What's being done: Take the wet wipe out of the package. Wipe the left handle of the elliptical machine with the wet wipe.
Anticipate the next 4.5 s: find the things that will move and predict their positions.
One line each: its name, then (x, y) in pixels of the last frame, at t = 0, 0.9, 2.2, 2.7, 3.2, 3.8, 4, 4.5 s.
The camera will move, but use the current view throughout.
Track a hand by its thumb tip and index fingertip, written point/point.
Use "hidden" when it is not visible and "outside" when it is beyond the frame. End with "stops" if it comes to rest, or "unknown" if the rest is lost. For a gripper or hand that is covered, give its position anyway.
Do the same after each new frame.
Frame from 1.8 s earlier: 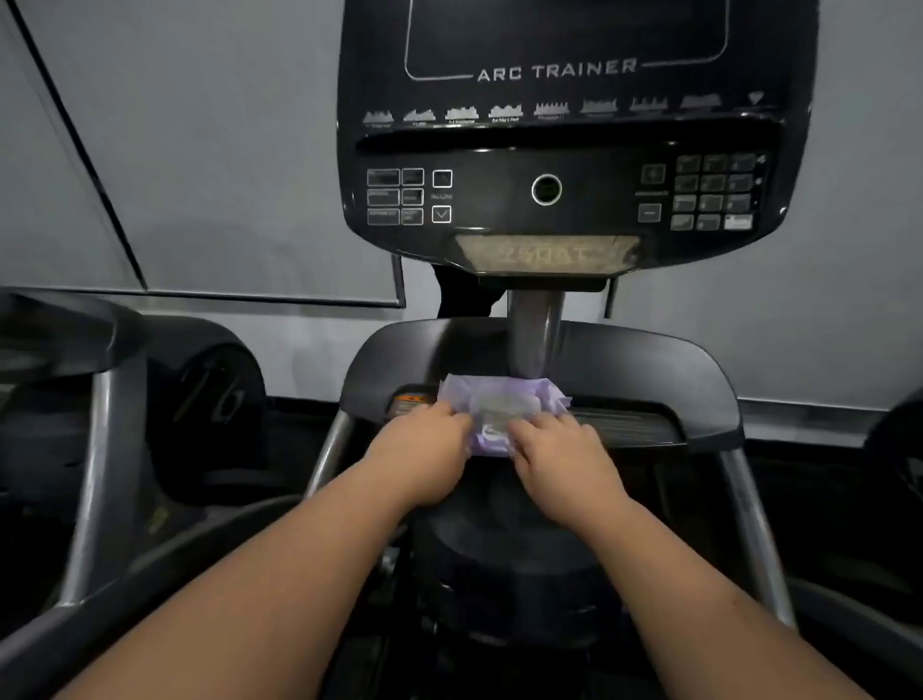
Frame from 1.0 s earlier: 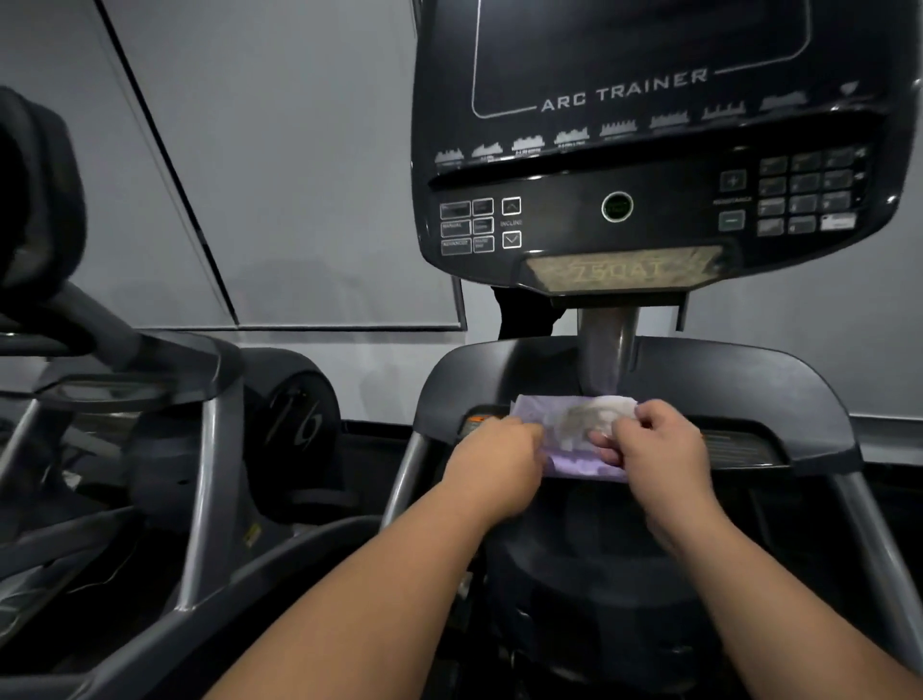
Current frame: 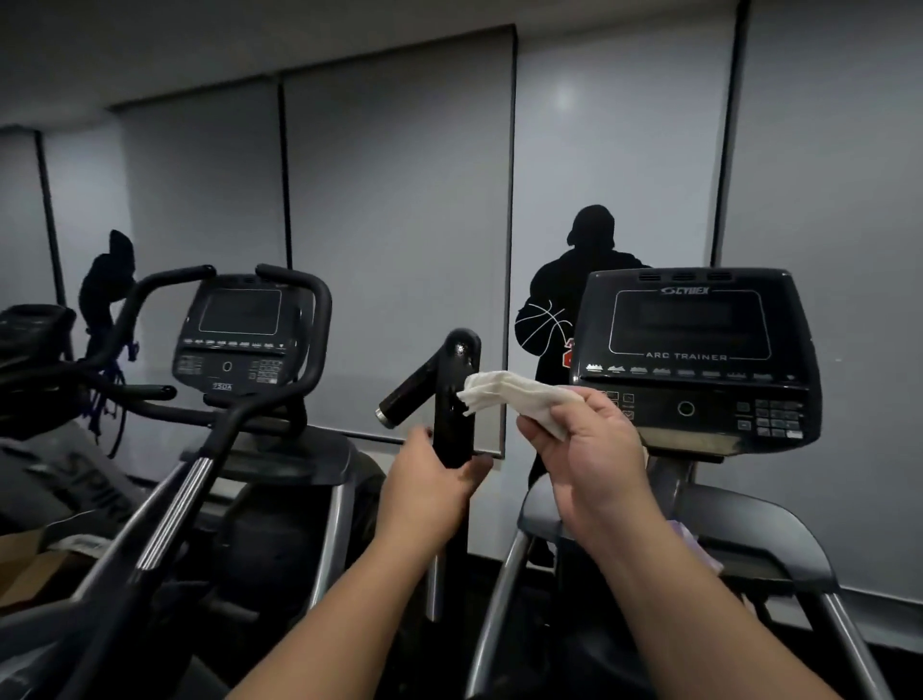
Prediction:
white wet wipe: (519, 397) (453, 389) (446, 389) (446, 377) (448, 364) (424, 404) (447, 355) (457, 343)
left hand: (487, 456)/(445, 438) (482, 447)/(464, 447) (483, 444)/(465, 440) (487, 445)/(464, 441) (480, 444)/(457, 447) (482, 439)/(458, 445) (492, 417)/(455, 425) (483, 414)/(455, 412)
right hand: (546, 408)/(543, 396) (466, 417)/(456, 407) (464, 394)/(460, 404) (461, 384)/(454, 385) (463, 356)/(459, 359) (451, 400)/(449, 403) (468, 354)/(466, 361) (490, 352)/(474, 355)

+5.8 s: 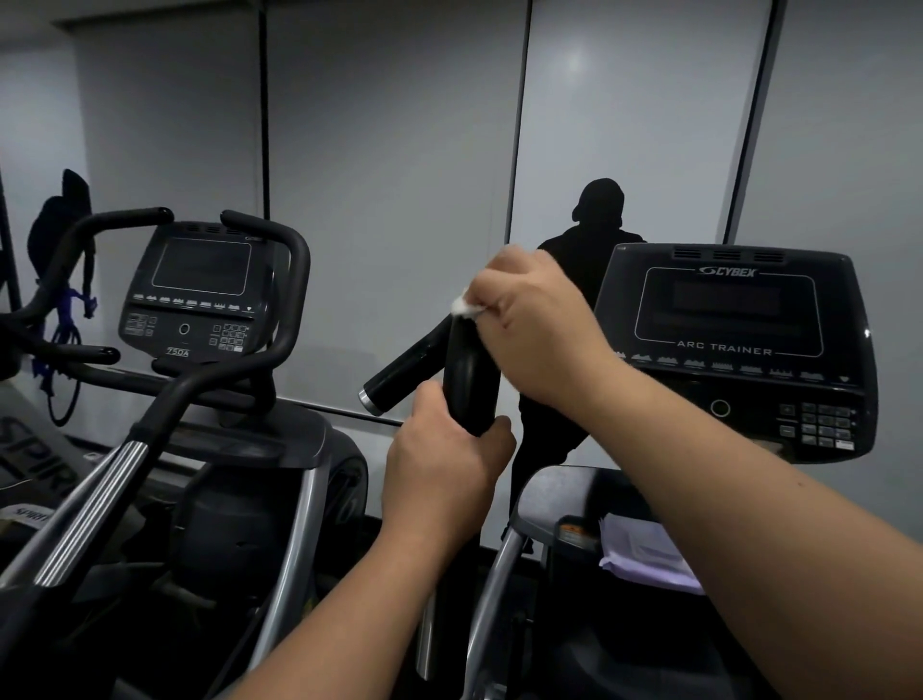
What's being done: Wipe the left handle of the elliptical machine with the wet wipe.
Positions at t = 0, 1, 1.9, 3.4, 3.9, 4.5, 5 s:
white wet wipe: (464, 306) (464, 290) (508, 312) (505, 290) (483, 281) (457, 299) (450, 299)
right hand: (480, 303)/(474, 317) (488, 296)/(463, 300) (501, 311)/(502, 309) (500, 304)/(499, 301) (489, 288)/(476, 294) (465, 293)/(455, 301) (462, 291)/(446, 300)

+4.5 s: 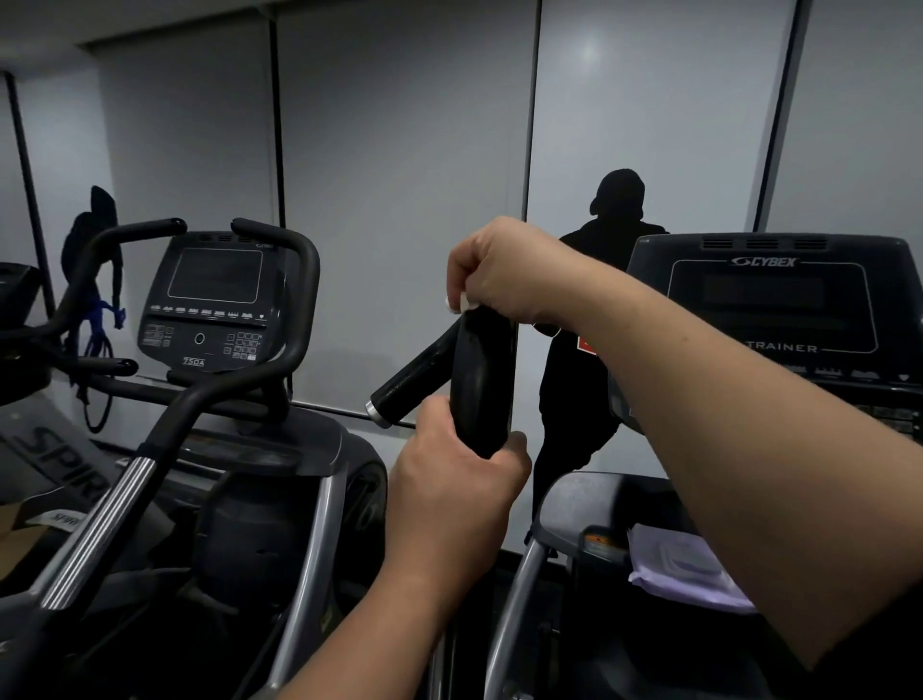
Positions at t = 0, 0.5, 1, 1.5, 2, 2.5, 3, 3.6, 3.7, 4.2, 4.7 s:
white wet wipe: (466, 303) (458, 304) (461, 303) (462, 300) (490, 288) (512, 295) hidden hidden hidden hidden hidden
left hand: (515, 431)/(483, 431) (517, 429)/(481, 425) (519, 428)/(479, 431) (521, 428)/(483, 428) (532, 379)/(494, 377) (527, 365)/(500, 363) stops
right hand: (474, 297)/(463, 305) (471, 294)/(453, 305) (450, 298)/(445, 290) (465, 299)/(453, 304) (504, 303)/(481, 296) (503, 314)/(499, 300) (500, 337)/(502, 327) (494, 350)/(502, 348) (488, 334)/(497, 342) (500, 330)/(497, 315) (500, 324)/(489, 310)

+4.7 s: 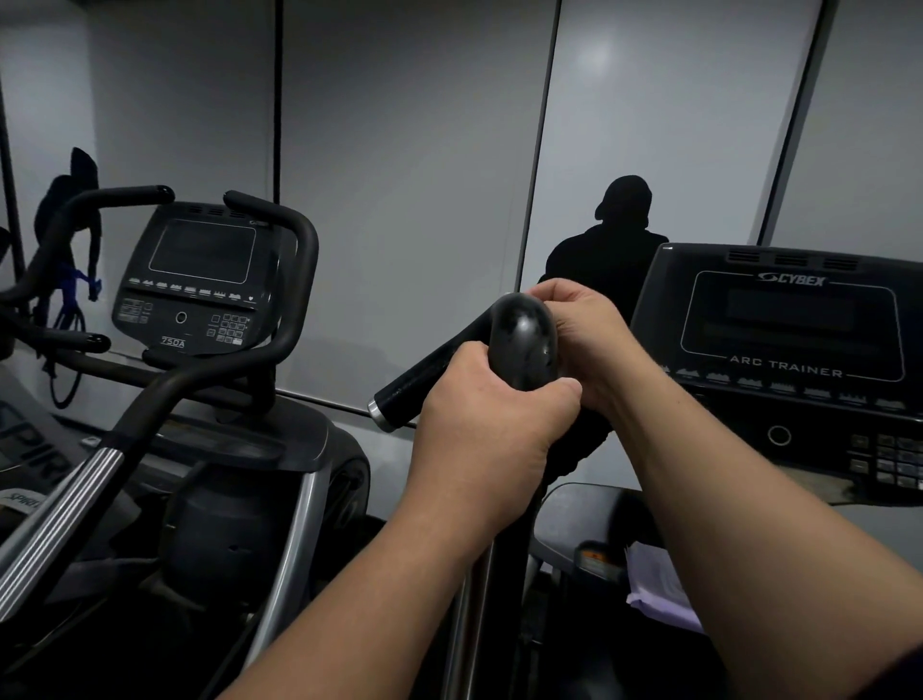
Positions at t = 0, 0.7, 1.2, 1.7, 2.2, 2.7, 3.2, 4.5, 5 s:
white wet wipe: hidden (488, 295) (479, 298) (481, 301) (489, 294) (474, 309) (461, 317) (465, 319) (481, 327)
left hand: (574, 374)/(537, 373) (571, 373)/(534, 374) (570, 377)/(533, 375) (527, 298)/(508, 366) (496, 299)/(502, 303) (456, 313)/(469, 316) (452, 315)/(456, 333) (445, 343)/(448, 349) (468, 356)/(472, 359)
right hand: (526, 325)/(516, 308) (521, 307)/(493, 300) (516, 293)/(480, 300) (490, 282)/(485, 274) (500, 276)/(496, 276) (508, 286)/(506, 291) (520, 283)/(511, 301) (521, 278)/(524, 301) (519, 277)/(526, 300)

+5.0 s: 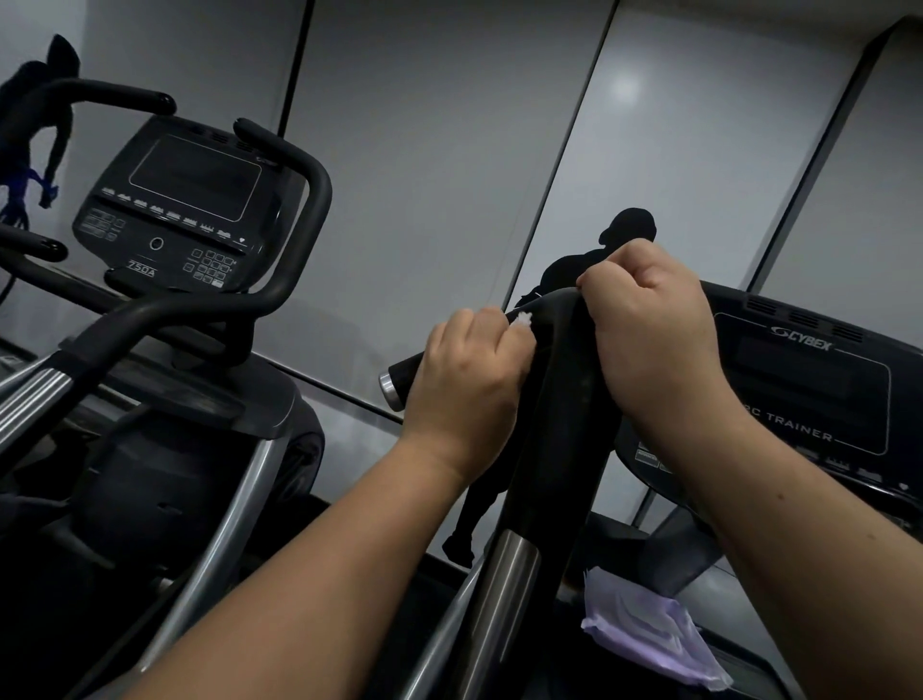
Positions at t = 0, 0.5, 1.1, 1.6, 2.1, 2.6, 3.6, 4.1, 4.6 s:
white wet wipe: (522, 320) (520, 321) (507, 306) (504, 301) hidden hidden (492, 307) (489, 322) (491, 325)
left hand: (501, 348)/(505, 352) (484, 347)/(499, 351) (483, 319)/(498, 322) (487, 305)/(506, 311) (493, 305)/(512, 315) (478, 316)/(500, 329) (464, 329)/(480, 328) (482, 367)/(493, 350) (473, 379)/(495, 353)
right hand: (594, 273)/(596, 300) (595, 271)/(594, 299) (595, 273)/(581, 292) (592, 271)/(583, 295) (591, 272)/(585, 295) (595, 271)/(595, 294) (593, 263)/(599, 278) (564, 304)/(585, 297) (566, 306)/(583, 302)

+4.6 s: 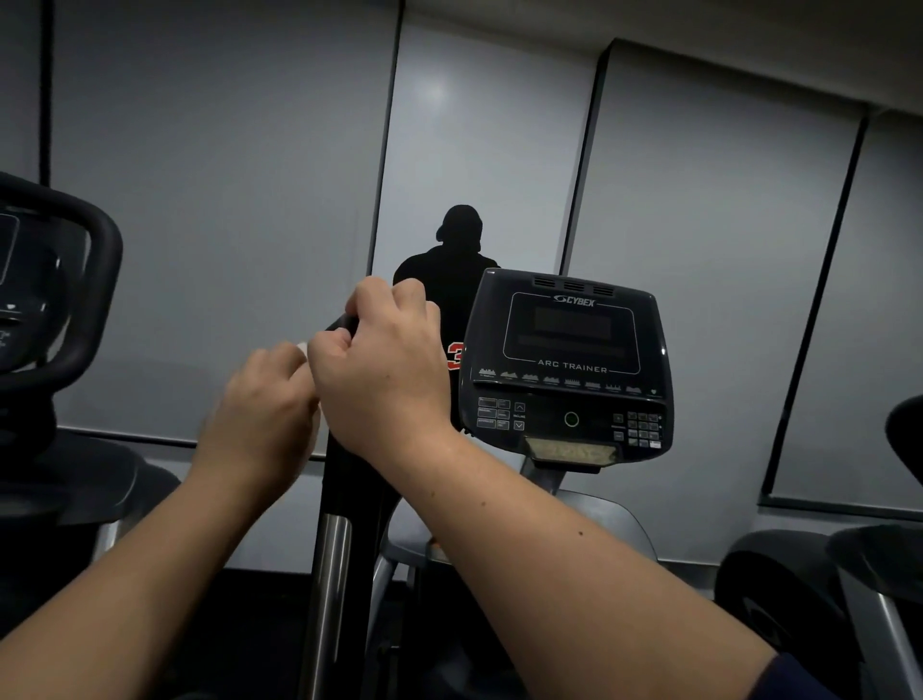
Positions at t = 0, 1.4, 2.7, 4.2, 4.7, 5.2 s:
white wet wipe: (303, 349) hidden (298, 340) (315, 391) (301, 388) (302, 390)
left hand: (297, 400)/(313, 373) (294, 360)/(294, 364) (271, 355)/(297, 354) (290, 411)/(302, 416) (280, 416)/(296, 409) (287, 395)/(290, 402)

